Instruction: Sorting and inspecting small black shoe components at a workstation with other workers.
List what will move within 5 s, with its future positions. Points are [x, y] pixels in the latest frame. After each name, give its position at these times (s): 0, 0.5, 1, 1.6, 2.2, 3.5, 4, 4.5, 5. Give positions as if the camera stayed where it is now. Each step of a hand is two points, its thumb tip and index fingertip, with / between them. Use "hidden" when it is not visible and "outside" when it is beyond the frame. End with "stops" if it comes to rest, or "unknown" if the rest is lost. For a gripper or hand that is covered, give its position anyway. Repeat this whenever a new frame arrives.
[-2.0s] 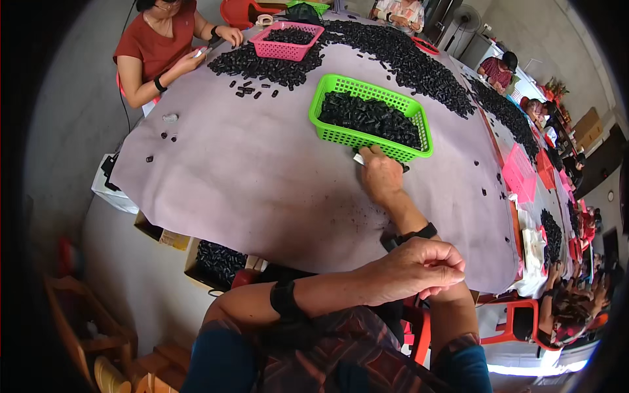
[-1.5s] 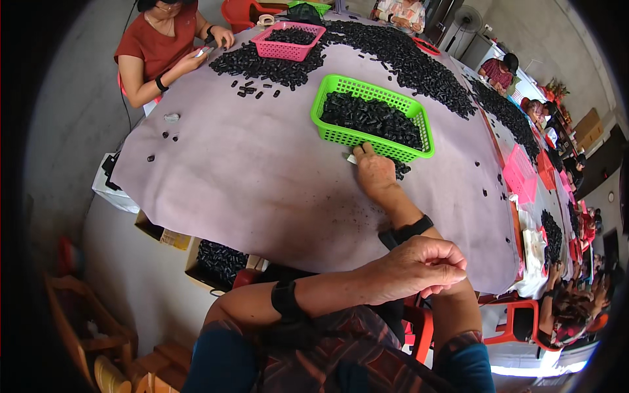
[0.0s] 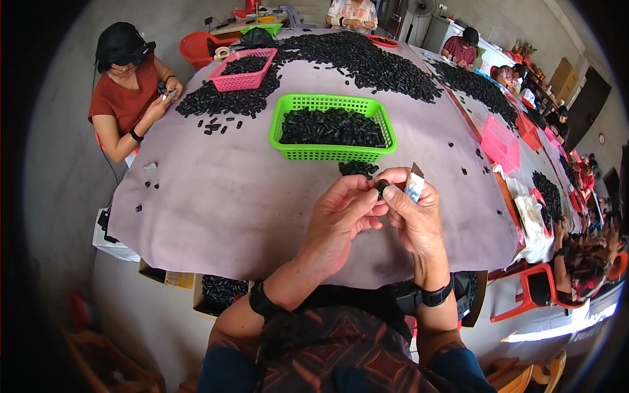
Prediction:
small blade with white-and-blue wrapped handle: [415, 184] [423, 196] [425, 194] [424, 192] [427, 190] [431, 153] [393, 152] [363, 172] [385, 162]
small black shoe component: [382, 188] [389, 195] [387, 200] [389, 205] [386, 201] [394, 152] hidden hidden hidden
left hand: [368, 193]/[375, 186] [374, 201]/[380, 195] [372, 199]/[384, 197] [375, 200]/[387, 197] [373, 199]/[387, 206] [397, 221]/[407, 235] [425, 261]/[428, 265] [427, 264]/[430, 268] [386, 212]/[389, 207]
right hand: [387, 190]/[382, 180] [389, 201]/[390, 189] [399, 193]/[392, 190] [398, 193]/[394, 197] [400, 193]/[395, 194] [402, 154]/[401, 152] [379, 163]/[380, 157] [363, 180]/[365, 175] [375, 176]/[370, 173]

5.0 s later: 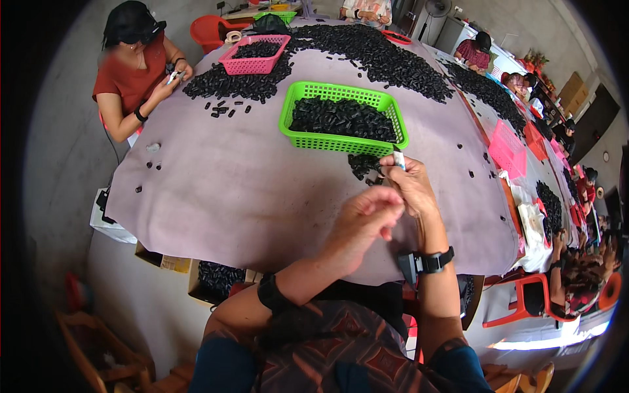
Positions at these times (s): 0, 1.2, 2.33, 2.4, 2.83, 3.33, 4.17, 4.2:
small blade with white-and-blue wrapped handle: [398, 157] [430, 185] [437, 181] [437, 181] [437, 182] [434, 186] [437, 194] [437, 194]
small black shoe component: [381, 172] [398, 186] [401, 195] [400, 194] [399, 194] [399, 196] stops
left hand: [398, 208]/[401, 203] [387, 193]/[390, 187] [386, 196]/[397, 190] [385, 196]/[396, 189] [382, 193]/[395, 187] [386, 194]/[398, 193] [388, 194]/[404, 195] [389, 194]/[405, 195]
right hand: [386, 171]/[381, 167] [400, 188]/[397, 178] [416, 176]/[409, 192] [417, 175]/[409, 191] [417, 179]/[403, 179] [408, 185]/[401, 187] [404, 199]/[402, 191] [404, 199]/[402, 190]

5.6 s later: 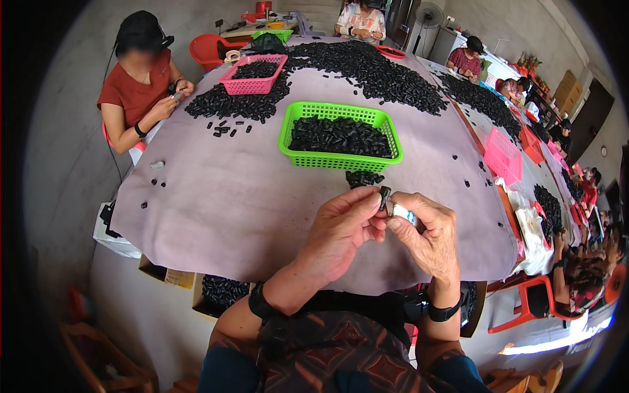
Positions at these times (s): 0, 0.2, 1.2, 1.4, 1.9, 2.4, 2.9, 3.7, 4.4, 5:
small blade with white-and-blue wrapped handle: [402, 213] [402, 214] [416, 208] [423, 204] [422, 207] [441, 184] [407, 153] [392, 182] [383, 192] [378, 191]
small black shoe component: [384, 196] [385, 197] [395, 204] [393, 207] [395, 207] [411, 192] hidden hidden hidden hidden
left hand: [370, 199]/[385, 193] [371, 198]/[385, 193] [383, 206]/[396, 206] [385, 208]/[398, 208] [384, 205]/[396, 211] [400, 223]/[410, 236] [419, 251]/[427, 259] unknown
right hand: [389, 221]/[392, 204] [390, 220]/[391, 204] [396, 209]/[398, 198] [398, 203]/[396, 203] [398, 204]/[395, 203] [418, 180]/[415, 184] [395, 153]/[397, 155] [390, 190]/[387, 187] [375, 206]/[384, 198] [375, 203]/[378, 197]

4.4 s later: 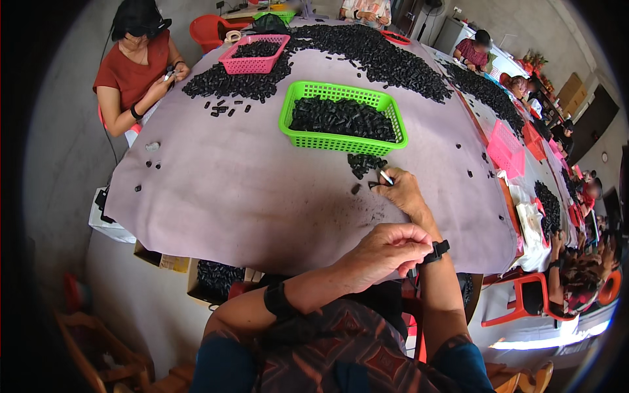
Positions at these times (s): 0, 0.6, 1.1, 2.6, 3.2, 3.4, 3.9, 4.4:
small blade with white-and-blue wrapped handle: [385, 177] [380, 176] [402, 168] [441, 185] [443, 189] [443, 190] [445, 187] [439, 192]
small black shoe component: hidden [372, 183] [388, 172] [402, 192] [405, 194] [405, 194] [408, 198] [407, 192]
left hand: [429, 250]/[433, 251] [433, 260]/[436, 262] [409, 222]/[414, 218] [389, 197]/[399, 188] [390, 197]/[403, 192] [389, 197]/[402, 191] [393, 201]/[406, 194] [396, 201]/[406, 193]
right hand: [377, 190]/[386, 183] [377, 187]/[380, 181] [390, 178]/[394, 178] [417, 182]/[406, 181] [414, 187]/[406, 183] [417, 187]/[407, 184] [417, 186]/[414, 188] [408, 190]/[411, 192]

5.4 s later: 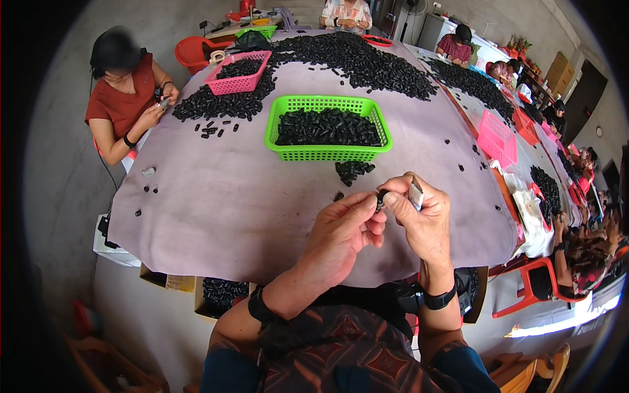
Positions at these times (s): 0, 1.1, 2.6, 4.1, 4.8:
small blade with white-and-blue wrapped handle: [416, 194] [389, 135] [398, 175] [414, 191] [415, 195]
small black shoe component: [380, 199] [373, 150] hidden hidden hidden
small black shoe component: [338, 196] [338, 196] [378, 189] [383, 200] [380, 195]
left hand: [368, 200]/[384, 201] [428, 278]/[433, 278] [368, 197]/[369, 174] [370, 199]/[383, 197] [367, 195]/[380, 193]
right hand: [386, 197]/[385, 193] [376, 139]/[376, 140] [391, 182]/[378, 181] [388, 193]/[384, 189] [385, 197]/[381, 183]

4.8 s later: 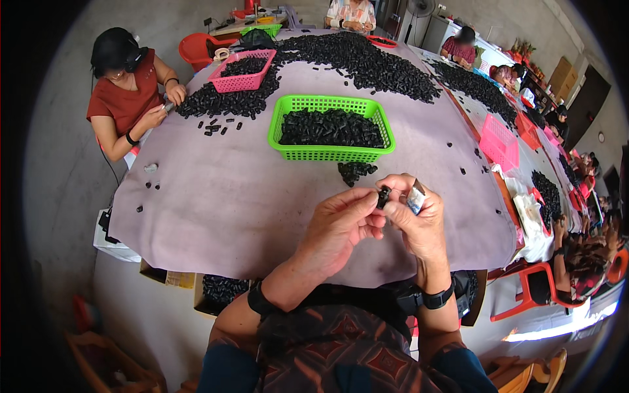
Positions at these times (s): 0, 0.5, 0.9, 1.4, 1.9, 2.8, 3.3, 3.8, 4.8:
small blade with white-and-blue wrapped handle: [417, 197] [420, 195] [416, 194] [416, 199] [420, 201] [430, 183] [393, 116] [378, 168] [397, 165]
small black shoe component: [383, 196] [386, 202] [388, 206] [383, 202] [386, 205] [402, 193] hidden hidden hidden
left hand: [370, 196]/[383, 195] [373, 199]/[387, 202] [377, 203]/[389, 200] [372, 200]/[387, 199] [375, 200]/[390, 206] [420, 265]/[426, 266] [427, 305]/[429, 305] [426, 299]/[424, 299] [366, 189]/[367, 177]
right hand: [388, 199]/[384, 185] [394, 195]/[391, 195] [392, 191]/[392, 200] [390, 198]/[388, 192] [393, 197]/[389, 195] [411, 187]/[410, 188] [381, 121]/[382, 125] [376, 171]/[379, 166] [376, 173]/[378, 176]

